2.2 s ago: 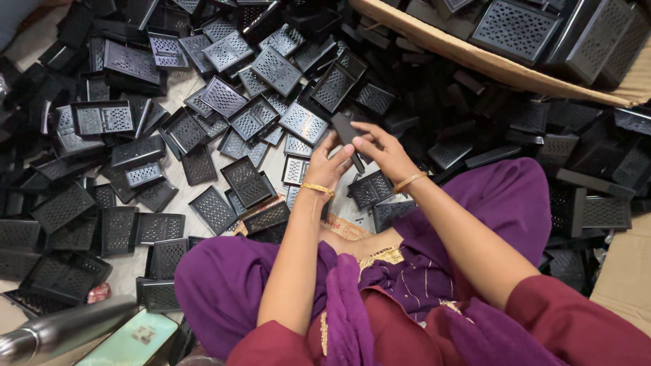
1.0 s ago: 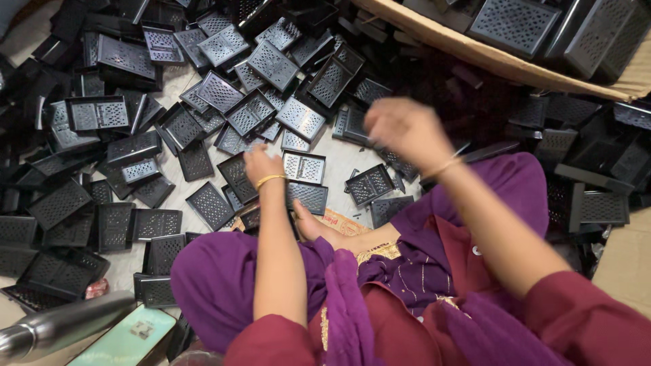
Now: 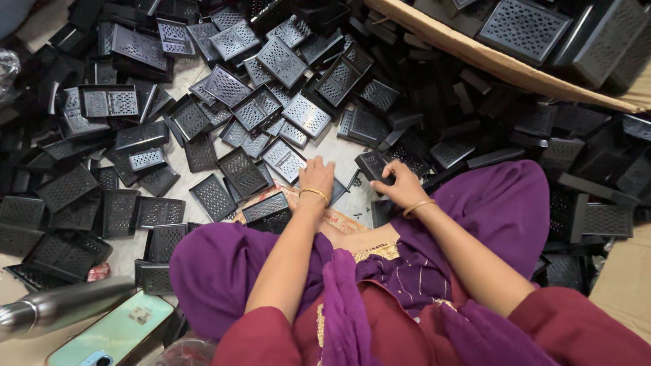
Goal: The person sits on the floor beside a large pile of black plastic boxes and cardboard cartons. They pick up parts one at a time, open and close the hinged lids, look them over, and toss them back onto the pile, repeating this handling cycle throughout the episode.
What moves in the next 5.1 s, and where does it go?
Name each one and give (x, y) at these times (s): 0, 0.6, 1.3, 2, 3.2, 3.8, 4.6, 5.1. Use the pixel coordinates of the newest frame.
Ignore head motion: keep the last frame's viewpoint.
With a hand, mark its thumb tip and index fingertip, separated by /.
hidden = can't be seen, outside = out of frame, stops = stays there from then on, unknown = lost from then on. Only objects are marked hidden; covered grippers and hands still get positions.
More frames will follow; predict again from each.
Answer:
black perforated box tray: (373, 166) (373, 150) (344, 133) (339, 149) hidden hidden hidden hidden
black perforated lid: (333, 190) (348, 172) (331, 157) (329, 148) hidden hidden hidden hidden
left hand: (329, 175)/(331, 170) (335, 157)/(335, 154) (318, 134)/(329, 125) (325, 136)/(330, 129) (295, 145)/(285, 130) (225, 177)/(202, 194) (220, 208)/(185, 212) (236, 203)/(201, 205)
right hand: (367, 184)/(383, 173) (371, 164)/(382, 150) (345, 156)/(352, 126) (343, 160)/(339, 132) (418, 128)/(411, 121) (388, 171)/(387, 163) (377, 164)/(376, 156) (379, 167)/(377, 158)

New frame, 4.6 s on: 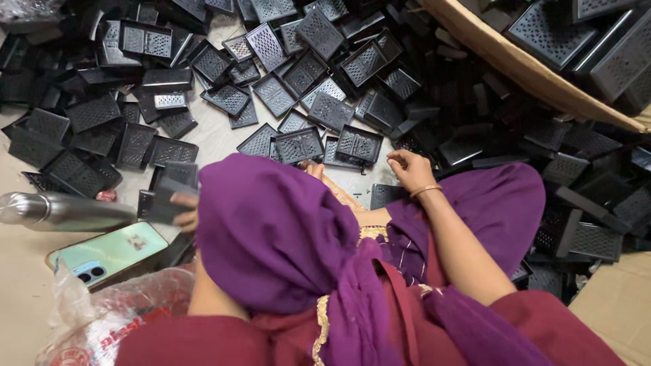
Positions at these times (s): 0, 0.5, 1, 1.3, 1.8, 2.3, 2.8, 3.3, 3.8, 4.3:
black perforated box tray: (359, 144) (359, 144) (359, 144) (359, 144) (359, 144) (359, 144) (359, 144) (331, 134) (332, 173) (330, 103)
black perforated lid: hidden hidden (273, 127) (273, 127) (273, 127) (273, 127) (274, 122) (279, 124) (270, 116) (310, 131)
left hand: (227, 170)/(193, 169) (243, 170)/(209, 165) (258, 165)/(227, 157) (305, 219)/(290, 200) (274, 168)/(260, 148) (240, 91)/(226, 73) (277, 116)/(258, 110) (295, 132)/(273, 119) (241, 100)/(246, 93) (296, 108)/(299, 97)
right hand: (385, 158)/(386, 151) (387, 161)/(387, 153) (391, 162)/(392, 154) (388, 161)/(388, 153) (387, 158)/(387, 150) (372, 174)/(368, 143) (357, 168)/(360, 139) (346, 163)/(365, 123) (332, 196)/(340, 158) (346, 132)/(348, 107)

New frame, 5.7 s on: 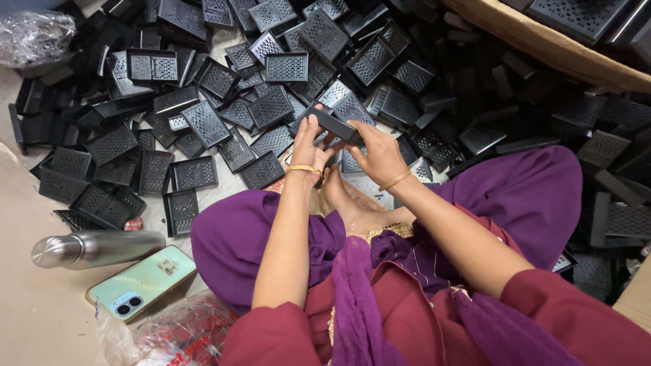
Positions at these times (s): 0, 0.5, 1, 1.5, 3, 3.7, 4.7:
black perforated box tray: (334, 125) (375, 71) hidden hidden hidden hidden hidden
black perforated lid: (320, 127) (372, 73) hidden hidden hidden hidden hidden
black perforated box tray: (393, 156) (393, 156) (392, 156) (391, 149) (360, 134) (363, 144) hidden
black perforated lid: (323, 141) (323, 141) (330, 138) (337, 151) (347, 137) (354, 145) hidden
left hand: (311, 116)/(319, 106) (296, 115)/(300, 109) (338, 140)/(323, 127) (331, 140)/(312, 127) (347, 126)/(350, 112) (352, 131)/(356, 120) (349, 159)/(332, 124)
right hand: (348, 147)/(350, 121) (391, 97)/(399, 89) (384, 176)/(373, 139) (381, 164)/(391, 129) (374, 155)/(366, 126) (374, 163)/(367, 136) (426, 107)/(418, 100)

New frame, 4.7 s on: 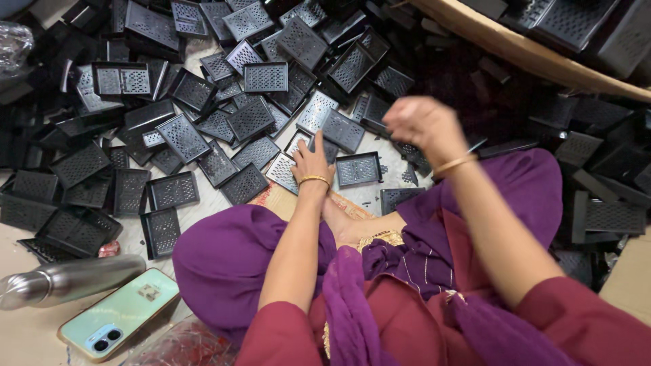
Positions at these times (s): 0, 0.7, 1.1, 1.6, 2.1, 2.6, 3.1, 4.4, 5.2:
black perforated box tray: (402, 199) (344, 169) (339, 183) (324, 197) (347, 128) (338, 137) (342, 142) hidden hidden
black perforated lid: (250, 119) (250, 119) (264, 117) (302, 121) (325, 141) (325, 135) (338, 146) hidden hidden
black perforated box tray: (358, 169) (358, 169) (358, 169) (358, 169) (358, 169) (358, 169) (358, 169) (358, 169) (338, 134)
black perforated lid: (244, 185) (244, 185) (244, 185) (244, 185) (244, 185) (244, 185) (244, 185) (251, 183) (306, 138)
left hand: (334, 164)/(315, 130) (295, 131)/(287, 114) (278, 145)/(257, 100) (322, 133)/(292, 102) (313, 126)/(318, 121) (313, 123)/(325, 124) (337, 136)/(342, 132) (253, 158)/(250, 141) (299, 130)/(295, 113)
right hand: (408, 112)/(400, 105) (354, 175)/(351, 162) (360, 173)/(346, 177) (328, 219)/(338, 181) (358, 146)/(361, 122) (349, 151)/(342, 125) (354, 154)/(349, 127) (526, 27)/(498, 23) (345, 160)/(361, 139)

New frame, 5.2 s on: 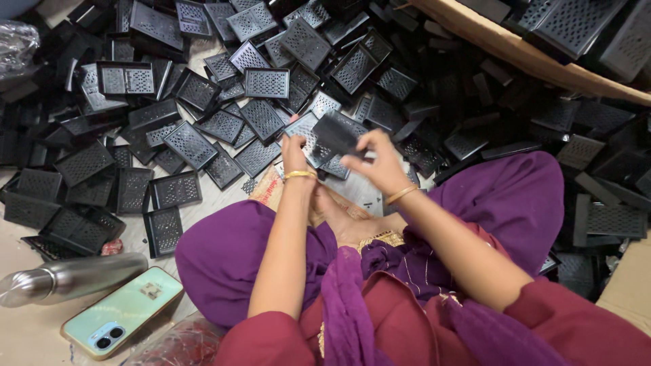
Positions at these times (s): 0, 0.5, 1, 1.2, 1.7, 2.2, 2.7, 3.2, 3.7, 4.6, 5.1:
black perforated box tray: (341, 135) (342, 138) (342, 135) (339, 130) (515, 11) hidden hidden hidden hidden hidden hidden
black perforated lid: (308, 138) (330, 141) (333, 139) (335, 133) (514, 12) hidden hidden hidden hidden hidden hidden
black perforated lid: (289, 175) (289, 175) (289, 175) (289, 175) (289, 175) (292, 165) (283, 133) (285, 131) (326, 134) (330, 132) (432, 25)
black perforated box tray: (346, 133) (346, 133) (346, 133) (346, 133) (346, 133) (341, 135) (353, 161) (362, 146) (335, 131) (331, 131) (435, 24)
left hand: (301, 131)/(297, 114) (318, 127)/(324, 111) (321, 125)/(327, 115) (314, 123)/(322, 120) (282, 149)/(267, 146) (280, 151)/(270, 142) (266, 126)/(271, 125) (259, 123)/(270, 106) (322, 132)/(329, 120) (313, 123)/(320, 121) (292, 123)/(281, 108)
right hand: (346, 161)/(363, 140) (345, 166)/(354, 131) (354, 160)/(353, 127) (355, 159)/(357, 127) (489, 39)/(478, 34) (344, 160)/(332, 129) (358, 180)/(352, 152) (359, 171)/(365, 136) (344, 145)/(342, 115) (342, 160)/(345, 129) (478, 40)/(468, 49)

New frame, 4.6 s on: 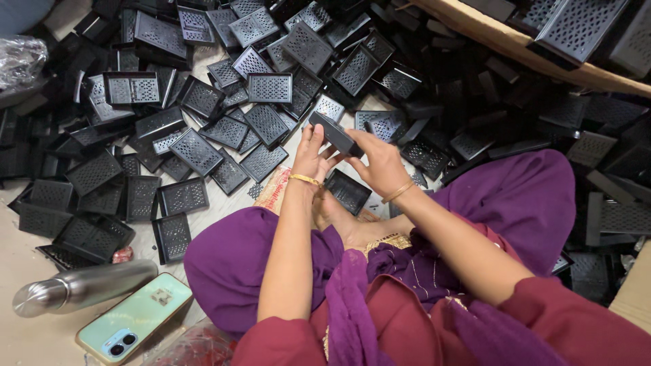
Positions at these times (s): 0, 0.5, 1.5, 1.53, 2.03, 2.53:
black perforated lid: (334, 136) (438, 26) hidden hidden hidden hidden
black perforated box tray: (336, 133) (439, 23) hidden hidden hidden hidden
left hand: (317, 126)/(324, 123) (296, 126)/(284, 111) (309, 146)/(294, 133) (309, 148)/(294, 133) (319, 145)/(312, 127) (374, 193)/(382, 163)
right hand: (347, 162)/(349, 131) (482, 38)/(473, 48) (373, 173)/(370, 155) (377, 172)/(374, 152) (407, 152)/(401, 112) outside

